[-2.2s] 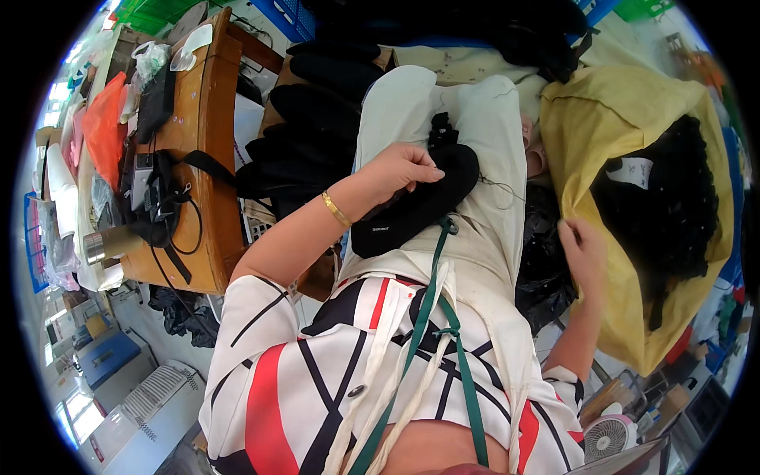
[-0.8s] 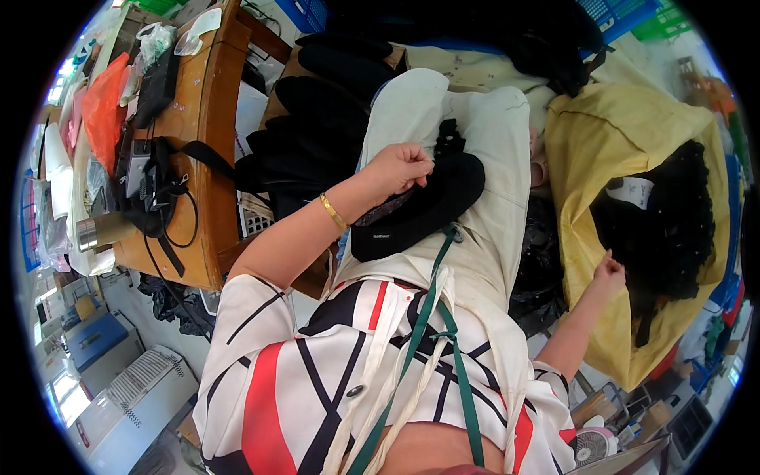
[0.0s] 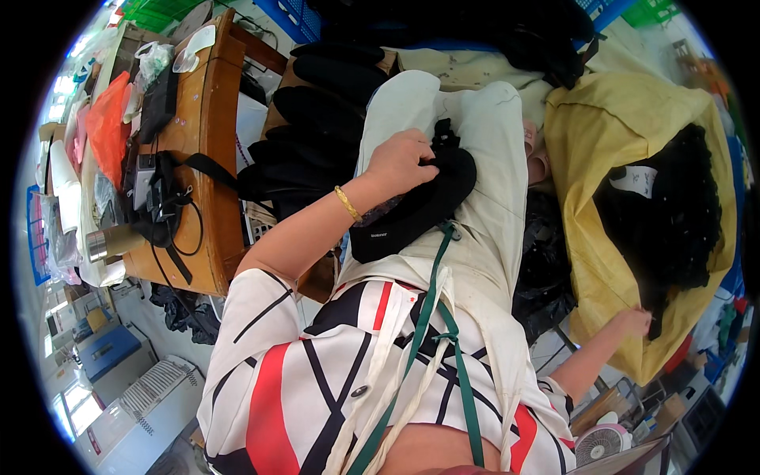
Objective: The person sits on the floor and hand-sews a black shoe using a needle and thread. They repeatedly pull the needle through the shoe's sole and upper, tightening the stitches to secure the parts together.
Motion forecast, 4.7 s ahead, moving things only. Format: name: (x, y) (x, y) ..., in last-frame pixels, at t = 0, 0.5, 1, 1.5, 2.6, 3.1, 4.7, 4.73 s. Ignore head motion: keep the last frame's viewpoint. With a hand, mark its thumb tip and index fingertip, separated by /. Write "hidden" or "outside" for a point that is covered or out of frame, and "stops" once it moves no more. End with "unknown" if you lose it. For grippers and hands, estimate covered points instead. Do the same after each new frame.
needle with black thread: (650, 312) (602, 269) (465, 180) (438, 171) (685, 250) (714, 259) hidden hidden
metal thread snips: (451, 230) (451, 230) (451, 230) (451, 230) (451, 230) (451, 230) (458, 174) (457, 174)
left hand: (438, 172)/(432, 163) (440, 167)/(431, 167) (442, 173)/(437, 180) (432, 171)/(431, 175) (441, 169)/(433, 169) (446, 167)/(440, 167) stops
right hand: (645, 311)/(641, 309) (490, 207)/(495, 198) (465, 195)/(468, 191) (449, 177)/(449, 171) (693, 268)/(689, 271) (713, 269)/(713, 266) (459, 180)/(470, 181) (459, 179)/(470, 181)

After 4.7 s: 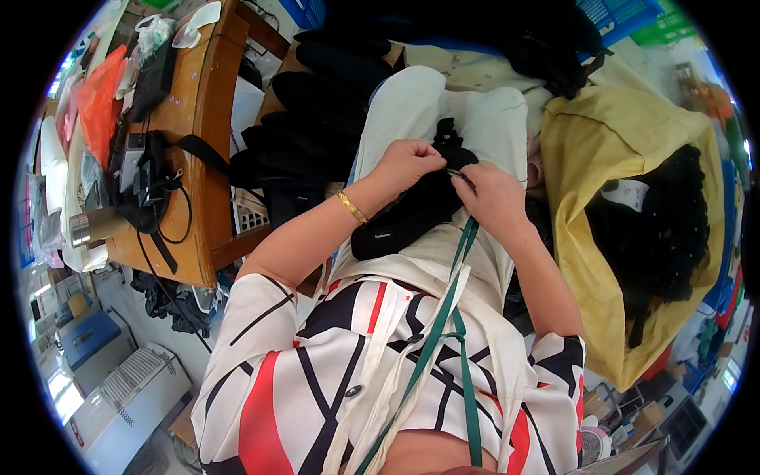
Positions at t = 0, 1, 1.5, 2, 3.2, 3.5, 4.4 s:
black shoe: (417, 208) (435, 202) (437, 183) (434, 182) hidden hidden hidden
needle with black thread: hidden (516, 184) (500, 188) (474, 174) (554, 199) (519, 192) (466, 184)
metal thread snips: (458, 176) (449, 222) stops
small black bow: hidden hidden hidden hidden (457, 131) (462, 136) (456, 187)
left hand: (444, 161)/(441, 165) (438, 214)/(438, 196) (449, 187)/(442, 191) (440, 190)/(427, 189) (452, 141)/(454, 136) (455, 134)/(448, 132) (444, 171)/(441, 188)
right hand: (459, 181)/(470, 183) (518, 185)/(512, 183) (480, 190)/(494, 202) (464, 193)/(475, 195) (566, 201)/(556, 198) (530, 191)/(518, 191) (473, 198)/(475, 183)

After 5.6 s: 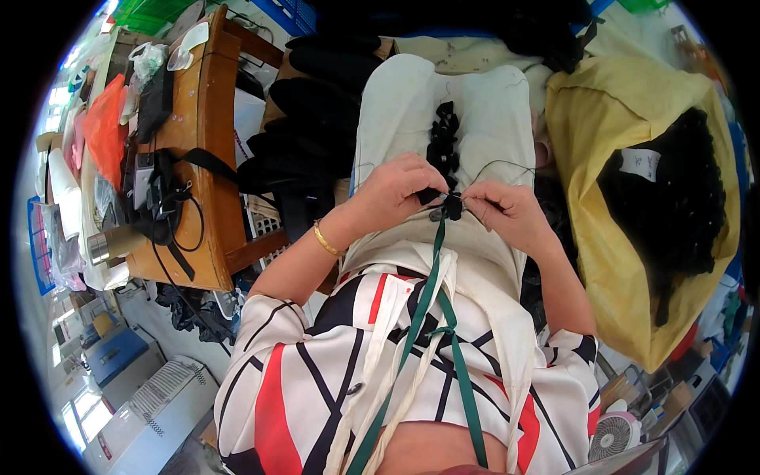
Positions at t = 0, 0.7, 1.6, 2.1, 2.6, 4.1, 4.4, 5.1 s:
black shoe: (335, 67) (335, 67) (335, 67) (335, 67) (335, 67) (338, 62) (350, 53) (390, 150)
needle with black thread: (460, 196) (453, 204) (452, 219) (446, 202) (568, 178) (488, 154) (490, 155) (502, 155)
small black bow: (444, 201) (441, 210) (446, 226) (432, 204) (413, 167) (477, 153) (480, 153) (488, 141)
left hand: (432, 197)/(442, 189) (429, 203)/(443, 198) (440, 230)/(446, 219) (439, 215)/(443, 205) (421, 174)/(424, 163) (333, 53)/(317, 70) (339, 36)/(333, 42) (353, 186)/(372, 168)
right hand: (473, 203)/(469, 197) (474, 212)/(462, 205) (459, 219)/(449, 204) (456, 212)/(458, 206) (589, 172)/(589, 185) (482, 160)/(482, 156) (484, 159)/(485, 156) (503, 155)/(500, 154)

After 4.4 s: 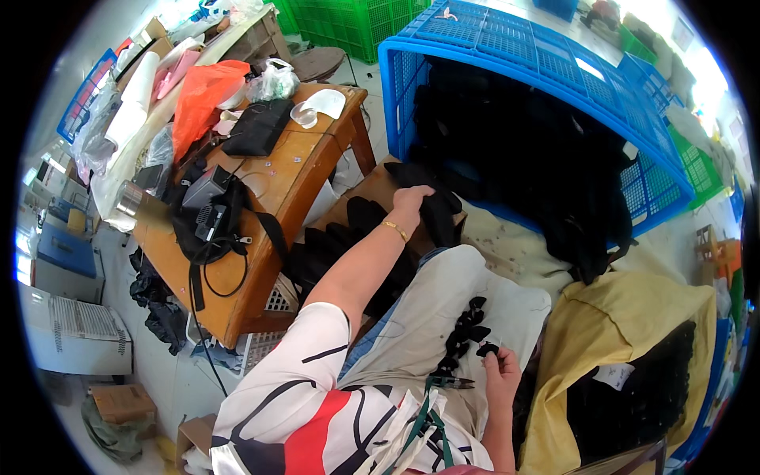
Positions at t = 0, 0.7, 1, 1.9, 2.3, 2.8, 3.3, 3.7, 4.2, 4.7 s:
black shoe: (432, 211) (425, 321) (432, 324) (432, 337) (430, 335) (427, 332) (428, 333) (430, 335) (429, 335) (424, 339)
needle with black thread: (495, 354) (505, 360) (504, 360) (482, 351) (443, 351) (444, 342) (443, 344) (445, 348) (444, 349) (443, 337)
small black bow: (488, 349) (500, 345) (499, 346) (473, 339) hidden hidden hidden hidden hidden hidden
left hand: (432, 191)/(423, 189) (383, 334)/(405, 329) (418, 360)/(427, 330) (435, 343)/(428, 344) (437, 339)/(438, 344) (439, 338)/(441, 336) (439, 340)/(441, 337) (441, 344)/(444, 340) (440, 340)/(441, 344) (442, 351)/(446, 347)
right hand: (489, 356)/(491, 353) (505, 360)/(503, 358) (504, 361)/(502, 357) (480, 352)/(476, 347) (437, 367)/(439, 359) (448, 356)/(447, 352) (449, 358)/(447, 352) (448, 356)/(447, 354) (448, 359)/(448, 353) (453, 350)/(455, 347)

